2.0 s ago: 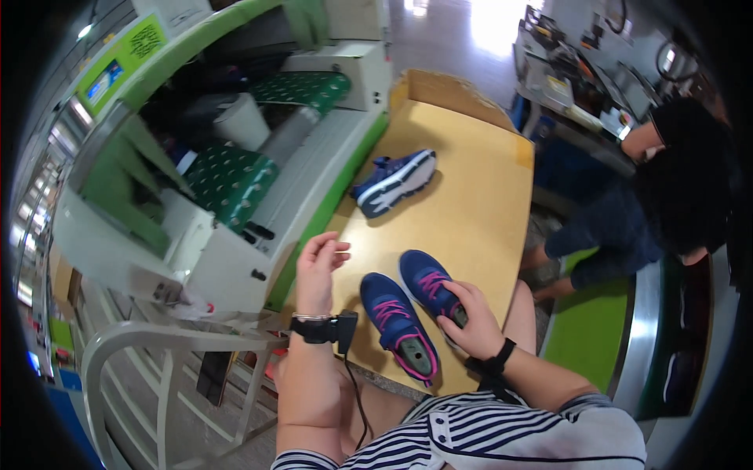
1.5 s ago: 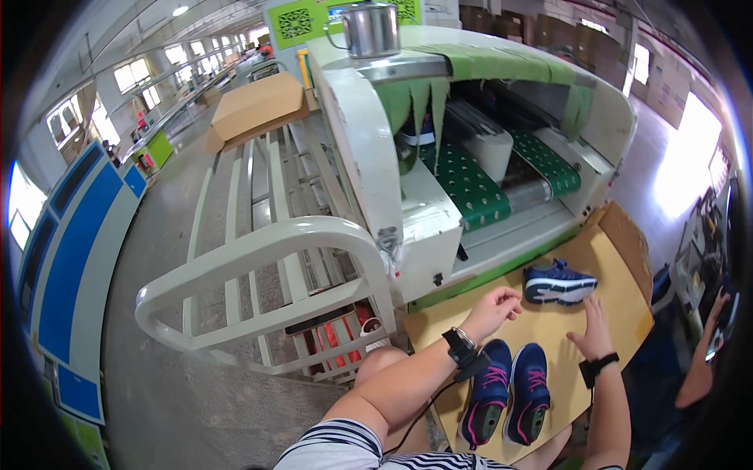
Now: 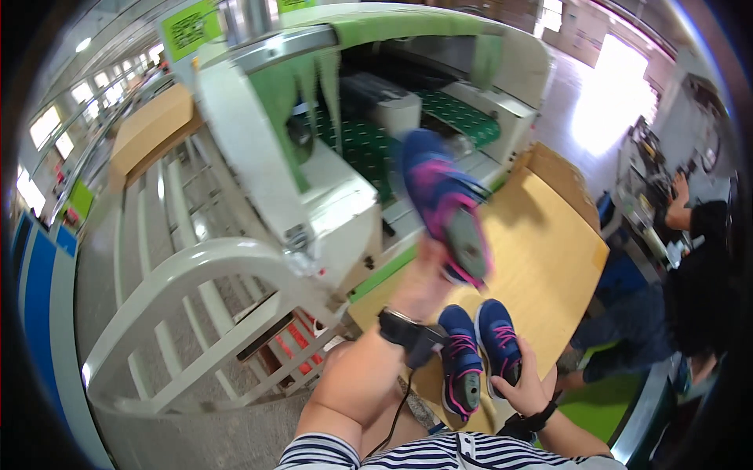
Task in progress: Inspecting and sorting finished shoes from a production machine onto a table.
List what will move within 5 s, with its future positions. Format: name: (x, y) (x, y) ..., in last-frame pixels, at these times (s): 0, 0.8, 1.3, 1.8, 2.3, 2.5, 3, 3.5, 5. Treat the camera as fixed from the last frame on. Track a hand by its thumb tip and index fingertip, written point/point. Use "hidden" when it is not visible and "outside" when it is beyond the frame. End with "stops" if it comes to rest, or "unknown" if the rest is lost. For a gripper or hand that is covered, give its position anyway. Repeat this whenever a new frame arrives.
navy and pink sneaker: (460, 362) (460, 362) (460, 362) (460, 362) (460, 362) (460, 362) (458, 360) (539, 254) (437, 91)
navy and pink sneaker: (499, 343) (480, 102) (460, 108) (460, 108) (460, 108) (460, 108) (460, 108) (460, 108) hidden
navy and pink sneaker: (445, 206) (413, 167) (420, 159) (420, 159) (420, 159) (420, 159) (420, 159) (420, 159) hidden
navy and pink sneaker: hidden (584, 208) (485, 268) (505, 299) (522, 303) (536, 254) (433, 201) (424, 190) (378, 144)
left hand: (437, 247)/(453, 221) (389, 224)/(413, 211) (397, 228)/(417, 201) (472, 282)/(468, 277) (479, 300)/(473, 278) (469, 270)/(492, 268) (411, 227)/(465, 229) (430, 233)/(445, 214) (445, 252)/(449, 249)
right hand: (496, 377)/(523, 336) (499, 129)/(506, 92) (471, 287)/(484, 251) (496, 327)/(512, 308) (522, 313)/(525, 302) (567, 293)/(546, 268) (456, 400)/(479, 349) (561, 266)/(575, 243) (468, 311)/(468, 284)

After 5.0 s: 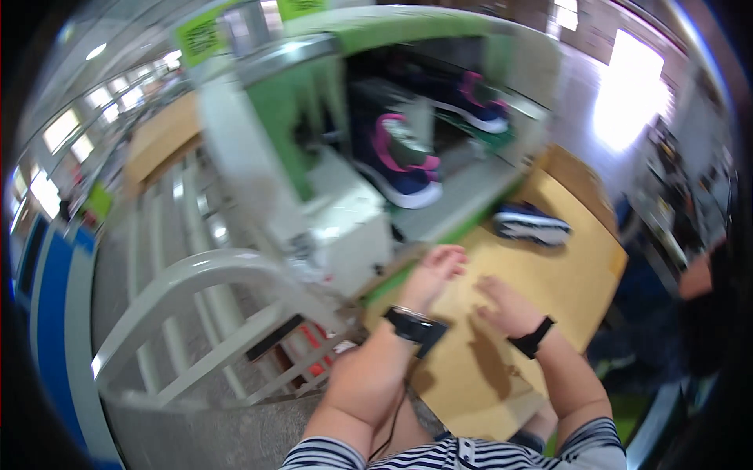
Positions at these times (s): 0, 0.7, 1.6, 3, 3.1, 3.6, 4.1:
navy and pink sneaker: (532, 226) (525, 249) (483, 326) stops
left hand: (456, 254)/(461, 251) (477, 257)/(482, 254) (470, 255)/(474, 252) (468, 256)/(471, 251) (468, 257)/(470, 252) (459, 257)/(463, 253) (462, 261)/(467, 258)
right hand: (479, 314)/(480, 286) (546, 224)/(545, 226) outside outside outside (604, 442)/(559, 460) (493, 266)/(503, 238)

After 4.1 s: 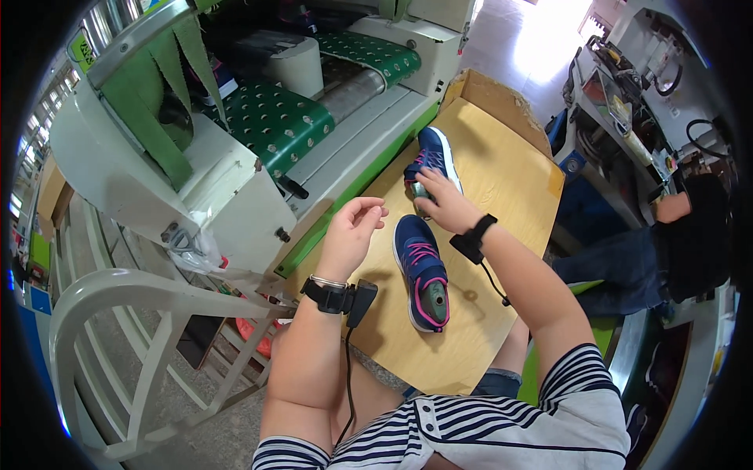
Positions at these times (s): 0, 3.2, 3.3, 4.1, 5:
navy and pink sneaker: (432, 164) (449, 258) stops
navy and pink sneaker: hidden (455, 183) (455, 183) (505, 247) (488, 259)
left hand: (375, 208)/(380, 203) (392, 216)/(397, 212) (391, 215)/(396, 211) (395, 220)/(399, 214) (390, 221)/(393, 216)
right hand: (414, 205)/(420, 174) (470, 190)/(481, 156) (465, 193)/(474, 157) (514, 239)/(522, 222) (492, 257)/(493, 231)

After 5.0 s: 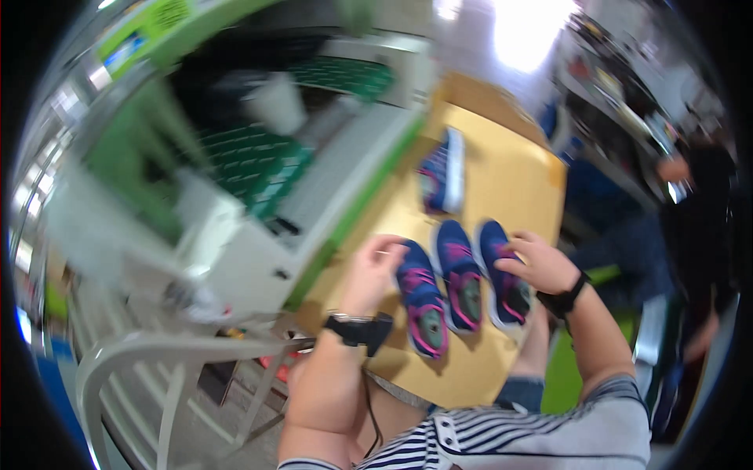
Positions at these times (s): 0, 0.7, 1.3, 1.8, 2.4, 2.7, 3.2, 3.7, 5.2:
navy and pink sneaker: (504, 273) (510, 277) (517, 280) (501, 186) (350, 55) stops
navy and pink sneaker: (442, 173) (462, 154) (347, 199) (272, 159) (267, 137) stops
navy sneaker with pink lining: hidden (478, 167) (478, 167) (478, 167) (478, 167) (478, 167) (478, 167) (478, 175) (506, 269)
navy sneaker with pink lining: hidden (482, 203) (482, 203) (482, 203) (482, 203) (482, 203) (482, 203) (487, 210) (532, 296)
left hand: (403, 246)/(406, 240) (402, 242)/(407, 238) (316, 234)/(384, 202) (282, 209)/(307, 181) (314, 219)/(325, 192) (329, 223)/(342, 197) (447, 285)/(449, 253) (453, 302)/(457, 271) (517, 243)/(514, 233)
right hand: (507, 270)/(507, 243) (450, 184)/(455, 157) (500, 300)/(524, 252) (524, 212)/(533, 180) (410, 119)/(399, 112) (541, 286)/(538, 285) (534, 279)/(538, 257) (515, 205)/(510, 185) (557, 299)/(555, 284)

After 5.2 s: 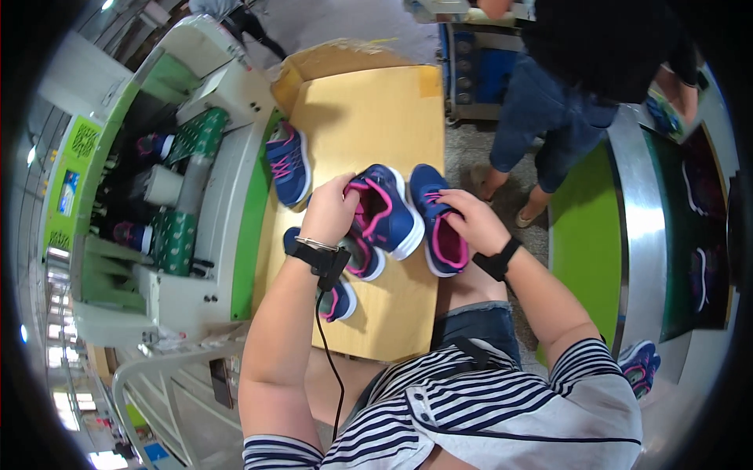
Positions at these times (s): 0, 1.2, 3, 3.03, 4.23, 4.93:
navy sneaker with pink lining: (386, 210) (279, 304) (297, 304) stops
navy sneaker with pink lining: (438, 220) (417, 245) (260, 421) (253, 416) (182, 381) (182, 381)
left hand: (354, 189)/(356, 179) (249, 307)/(244, 292) (277, 446)/(269, 434) (269, 442)/(260, 430) (226, 387)/(217, 383) (268, 297)/(267, 286)
right hand: (450, 215)/(441, 201) (425, 236)/(418, 222) (415, 285)/(395, 242) (415, 285)/(396, 242) (411, 294)/(396, 247) unknown

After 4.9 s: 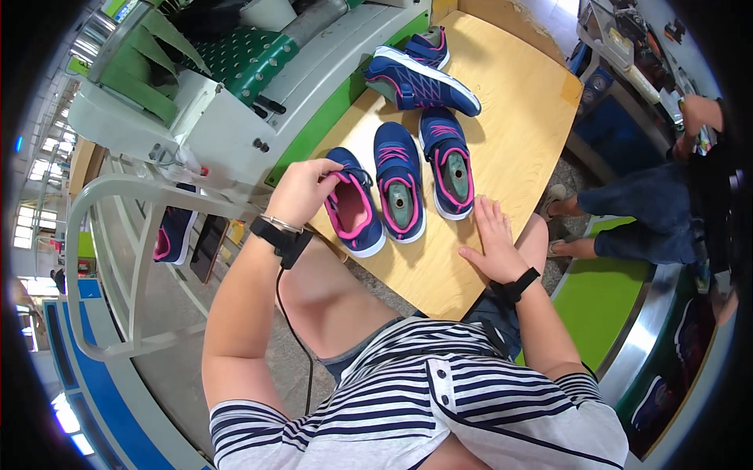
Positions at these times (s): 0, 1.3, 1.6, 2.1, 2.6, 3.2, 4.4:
navy and pink sneaker: (399, 181) (398, 174) (399, 183) (407, 56) outside stops
navy sneaker with pink lining: (352, 202) (348, 194) (361, 207) (291, 91) (261, 51) (236, 40) (236, 40)
navy and pink sneaker: hidden (489, 78) (489, 78) (489, 78) (489, 78) (495, 86) (267, 44)
left hand: (335, 177)/(337, 165) (355, 218)/(314, 199) (351, 218)/(324, 192) (236, 68)/(231, 47) (255, 32)/(239, 21) (393, 139)/(396, 135) (270, 89)/(324, 71)

